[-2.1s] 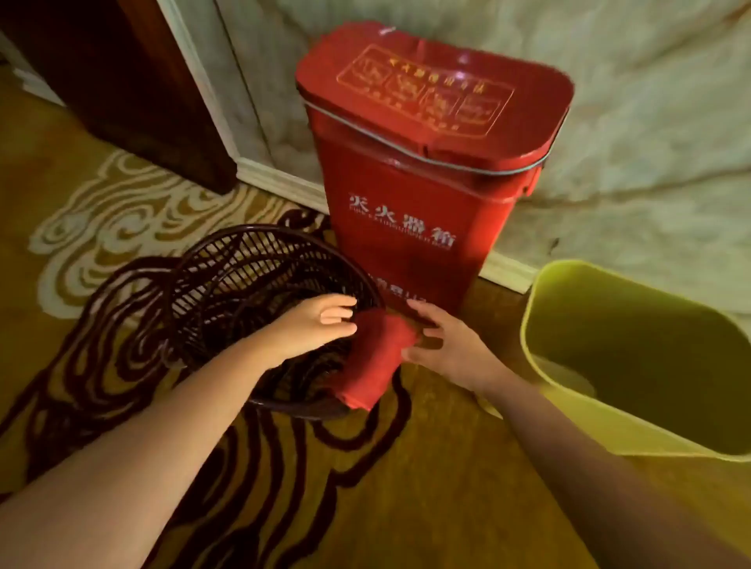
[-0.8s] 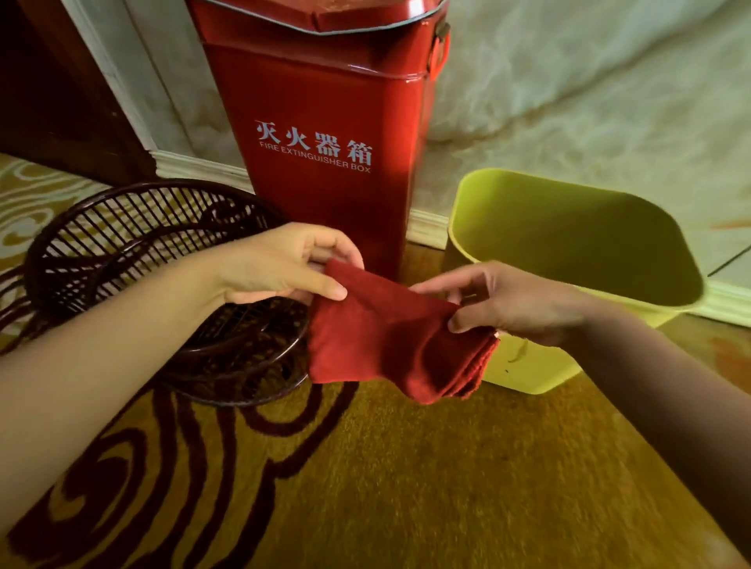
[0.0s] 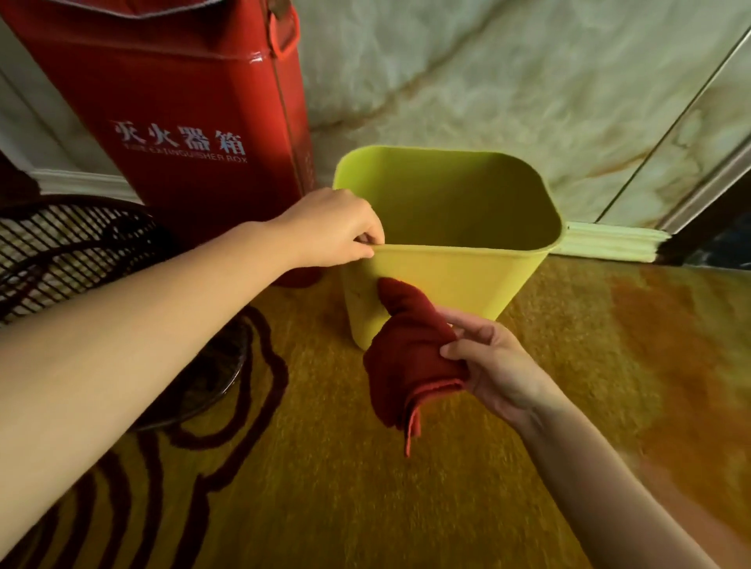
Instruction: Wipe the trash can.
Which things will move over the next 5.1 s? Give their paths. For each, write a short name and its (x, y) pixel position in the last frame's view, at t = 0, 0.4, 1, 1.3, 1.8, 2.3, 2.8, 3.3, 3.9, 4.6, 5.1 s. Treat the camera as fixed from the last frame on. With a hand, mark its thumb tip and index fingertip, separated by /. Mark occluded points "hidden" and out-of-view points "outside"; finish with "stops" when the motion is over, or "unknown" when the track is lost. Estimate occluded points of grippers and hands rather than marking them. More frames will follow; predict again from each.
red rag: (411, 358) (521, 266) (444, 206) (464, 260) (498, 250) (525, 212) (550, 193) (536, 278) (533, 259) (544, 214) (491, 251)
yellow-green plastic trash can: (444, 246) (420, 250) (413, 248) (411, 241) (417, 244) (442, 251) (473, 244) (451, 220) (445, 219) (452, 218) (386, 266)
left hand: (374, 247)/(383, 246) (390, 217)/(400, 212) (366, 186)/(391, 165) (361, 174)/(386, 154) (413, 194)/(435, 174) (541, 164)/(527, 167) (496, 173)/(477, 173) (483, 163)/(480, 169) (488, 149)/(457, 153) (456, 188)/(441, 191) (390, 197)/(432, 168)
right hand: (439, 356)/(416, 310) (518, 272)/(544, 218) (399, 219)/(450, 174) (432, 257)/(477, 233) (484, 229)/(516, 209) (470, 220)/(542, 179) (517, 189)/(556, 150) (534, 253)/(570, 236) (545, 219)/(552, 206) (513, 202)/(567, 159) (489, 214)/(514, 188)

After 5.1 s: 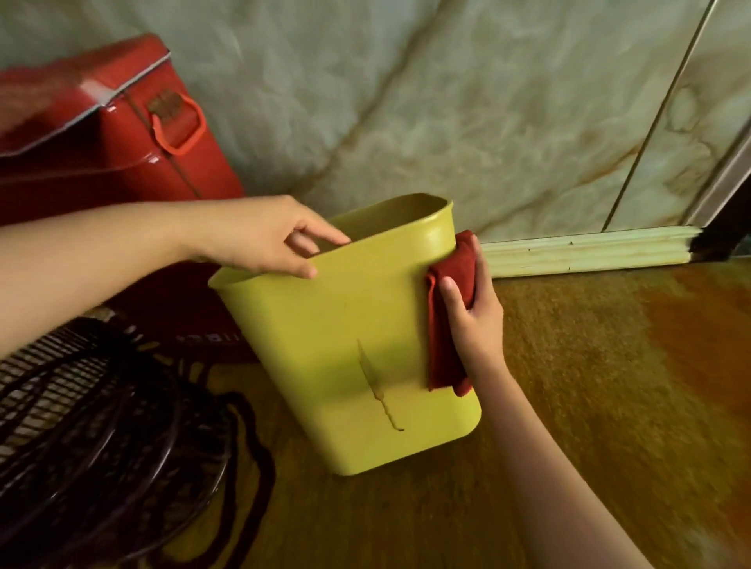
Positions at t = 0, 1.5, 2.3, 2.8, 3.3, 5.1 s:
red rag: (452, 314) (370, 278) (428, 350) (494, 311) (485, 388) (464, 369)
yellow-green plastic trash can: (358, 334) (379, 330) (393, 318) (430, 320) (402, 325) (400, 261)
left hand: (318, 275)/(360, 234) (316, 237)/(329, 234) (338, 235)/(328, 236) (369, 249)/(345, 253) (400, 239)/(393, 247) (466, 238)/(463, 256)
right hand: (439, 272)/(472, 231) (303, 261)/(367, 194) (384, 324)/(437, 254) (458, 280)/(538, 196) (461, 350)/(525, 302) (416, 376)/(477, 323)

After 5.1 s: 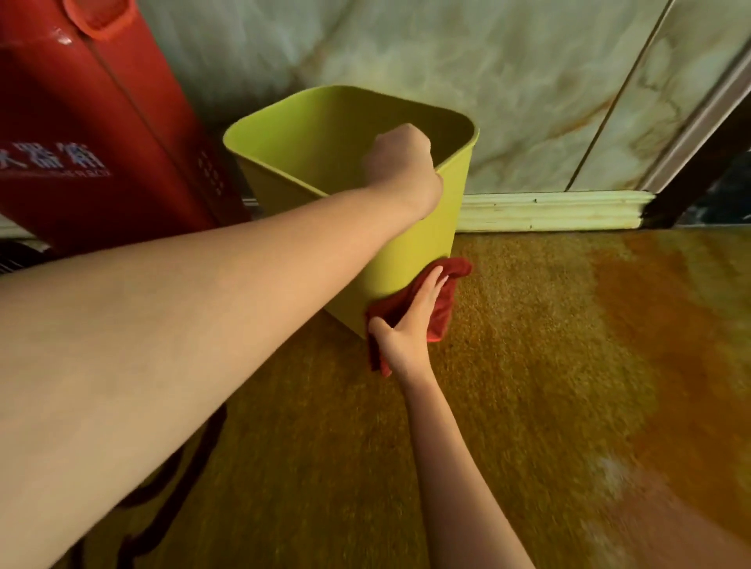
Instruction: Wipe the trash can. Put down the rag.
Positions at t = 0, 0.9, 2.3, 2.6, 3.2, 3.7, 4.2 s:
red rag: (417, 311) (394, 327) (125, 384) outside outside (43, 364) (40, 370)
yellow-green plastic trash can: (364, 205) (362, 223) (384, 221) stops
left hand: (427, 171)/(421, 187) (359, 219)/(368, 213) (101, 373)/(128, 351) outside outside outside outside
right hand: (369, 316)/(434, 267) (371, 324)/(431, 297) (158, 339)/(164, 296) (73, 353)/(138, 283) (26, 336)/(4, 297) (78, 305)/(64, 284) (44, 287)/(80, 265)

